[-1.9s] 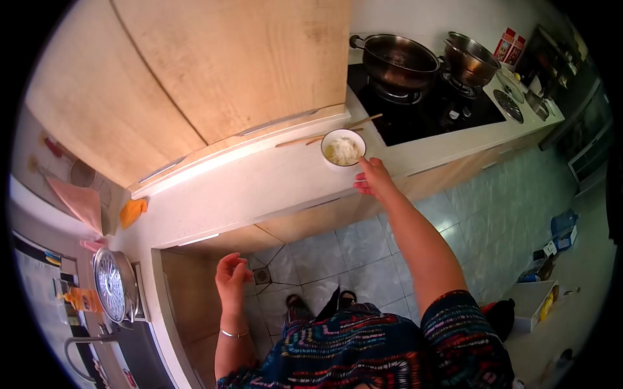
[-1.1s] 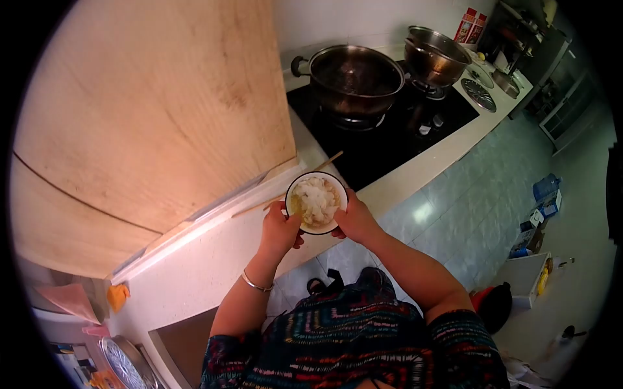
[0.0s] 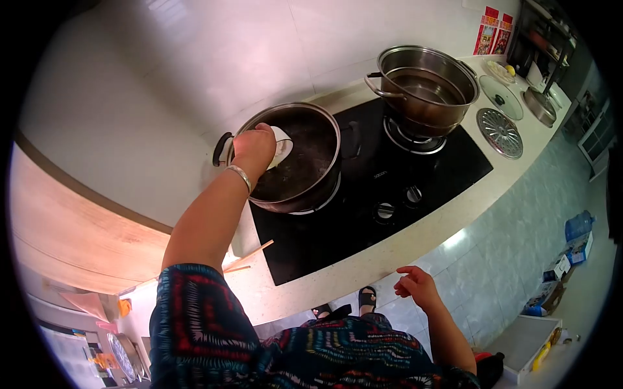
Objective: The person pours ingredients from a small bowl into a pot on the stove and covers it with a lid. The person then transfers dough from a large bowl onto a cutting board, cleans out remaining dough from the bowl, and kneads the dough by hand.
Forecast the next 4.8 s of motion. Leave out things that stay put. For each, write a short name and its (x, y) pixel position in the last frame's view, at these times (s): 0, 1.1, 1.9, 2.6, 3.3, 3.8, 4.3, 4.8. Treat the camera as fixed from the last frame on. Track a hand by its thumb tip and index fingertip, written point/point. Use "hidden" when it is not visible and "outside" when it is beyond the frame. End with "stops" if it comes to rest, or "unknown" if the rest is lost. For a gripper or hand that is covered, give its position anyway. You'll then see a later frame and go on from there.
small white bowl with dark rim: (276, 147) (287, 159) (276, 135) (278, 152) (283, 138) (267, 124) (269, 142) (286, 161)
left hand: (261, 143)/(255, 133) (270, 146)/(265, 144) (252, 134)/(248, 124) (264, 139)/(260, 134) (262, 145)/(263, 144) (240, 132)/(237, 114) (246, 137)/(245, 124) (261, 163)/(260, 169)

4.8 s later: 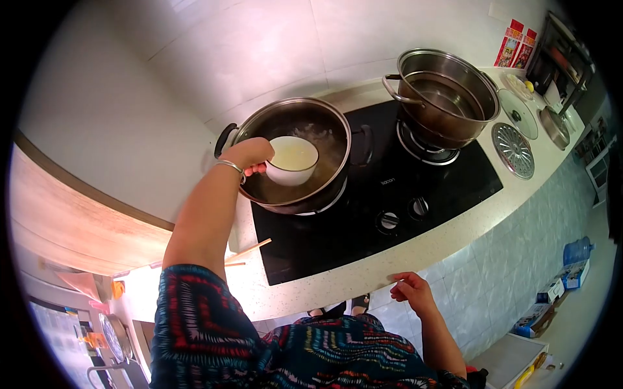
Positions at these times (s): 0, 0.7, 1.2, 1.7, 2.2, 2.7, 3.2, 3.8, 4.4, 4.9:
small white bowl with dark rim: (291, 159) (268, 123) (242, 88) (246, 105) (239, 117) (244, 108) (257, 112) (256, 109) (234, 216) (233, 288)
left hand: (264, 160)/(263, 167) (236, 125)/(235, 112) (203, 99)/(205, 73) (206, 114)/(203, 90) (199, 121)/(195, 101) (223, 127)/(216, 119) (241, 140)/(241, 139) (231, 134)/(229, 126) (225, 241)/(228, 224) (228, 307)/(232, 302)
right hand: (400, 283)/(395, 279) (397, 276)/(393, 273) (402, 271)/(400, 264) unknown

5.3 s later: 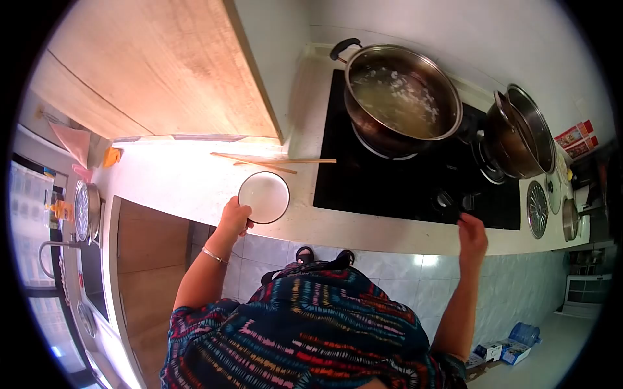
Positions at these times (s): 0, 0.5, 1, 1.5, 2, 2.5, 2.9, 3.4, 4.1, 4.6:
small white bowl with dark rim: (264, 197) (242, 214) (241, 210) (243, 202) (256, 189) stops
pair of wooden chopsticks: (273, 161) (252, 162) (264, 165) (300, 167) (503, 250) (541, 326) (564, 319) (592, 282) (604, 211) (589, 193)
left hand: (247, 212)/(252, 206) (226, 229)/(230, 223) (224, 222)/(231, 218) (231, 214)/(236, 209) (234, 181)/(231, 181) (517, 307)/(519, 304) (546, 290)/(548, 284) (557, 222)/(555, 226) (553, 216)/(551, 218) (553, 213)/(551, 210)
right hand: (460, 227)/(463, 217) (287, 176)/(289, 171) (323, 172)/(321, 161) (318, 184)/(321, 178) (455, 263)/(452, 265) (499, 324)/(497, 319) (537, 318)/(536, 316) (582, 287)/(581, 287) (600, 204)/(599, 203) (581, 191)/(580, 189)

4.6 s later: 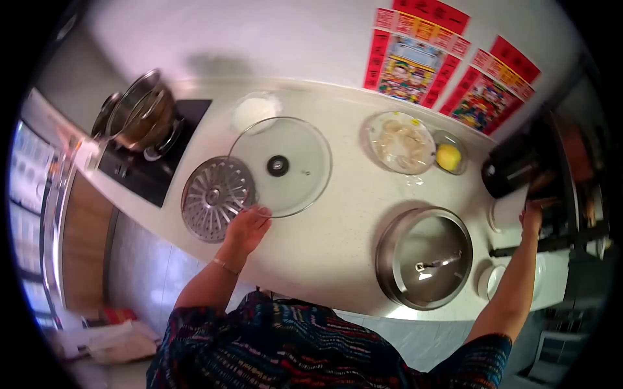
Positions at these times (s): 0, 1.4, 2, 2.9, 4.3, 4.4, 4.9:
glass pot lid with round black knob: (278, 166) (94, 277) (64, 216) (102, 118) stops
left hand: (252, 212)/(256, 207) (86, 276)/(92, 274) (60, 215)/(64, 213) (99, 112)/(100, 107) (109, 102)/(109, 103) (108, 103)/(108, 105) (103, 109)/(101, 112)
right hand: (523, 202)/(524, 199) (97, 280)/(95, 274) (98, 202)/(101, 201) (104, 184)/(106, 180) (107, 127)/(108, 133) (107, 126)/(108, 131) (111, 118)/(113, 123)

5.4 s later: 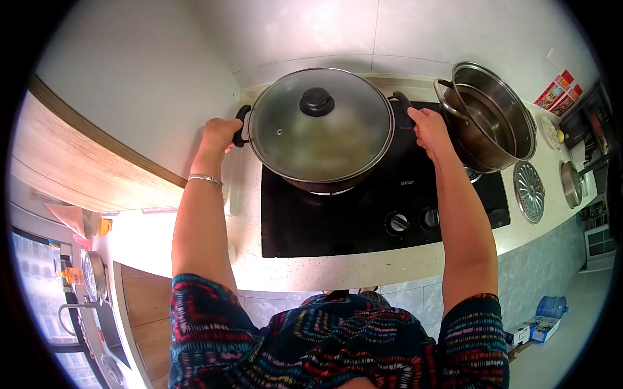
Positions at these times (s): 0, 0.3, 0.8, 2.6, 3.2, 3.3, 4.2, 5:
left hand: (238, 124)/(233, 134) (238, 124)/(233, 135) (233, 203)/(226, 198) outside outside outside outside outside
right hand: (409, 109)/(415, 120) (421, 145)/(419, 154) (399, 227)/(400, 222) (358, 222)/(362, 206) (107, 311)/(99, 313) (105, 336)/(99, 339) (120, 387)/(118, 384) outside

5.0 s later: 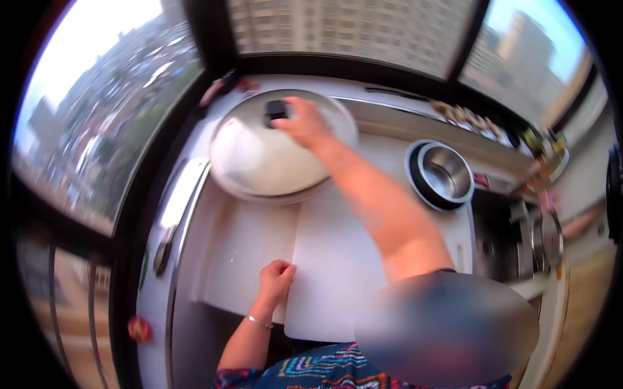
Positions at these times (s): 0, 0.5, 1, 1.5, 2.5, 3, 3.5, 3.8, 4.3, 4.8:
large glass lid with black knob: (282, 141) (285, 124) (438, 170) (440, 180) stops
large white plastic bowl: (283, 156) (283, 156) (283, 156) (283, 156) (283, 147) (289, 180) (339, 226) (357, 222) (360, 208) (391, 216)
round mass of risen dough: hidden (277, 154) (277, 154) (277, 154) (277, 152) (270, 178) (325, 210) (361, 213) hidden hidden
left hand: (296, 268)/(295, 271) (289, 264)/(289, 272) (287, 263)/(287, 269) (288, 262)/(288, 268) (234, 181)/(231, 170) (276, 227)/(256, 169) (397, 354)/(416, 276) (416, 345)/(454, 297) (407, 322)/(436, 309) (375, 313)/(391, 315)
right hand: (276, 125)/(288, 101) (275, 93)/(279, 81) (450, 145)/(453, 134) (450, 164)/(455, 153) (338, 173)/(341, 163) (331, 259)/(319, 254) (318, 294)/(302, 302) (338, 287)/(322, 300) (313, 266)/(292, 282) (389, 265)/(426, 212)

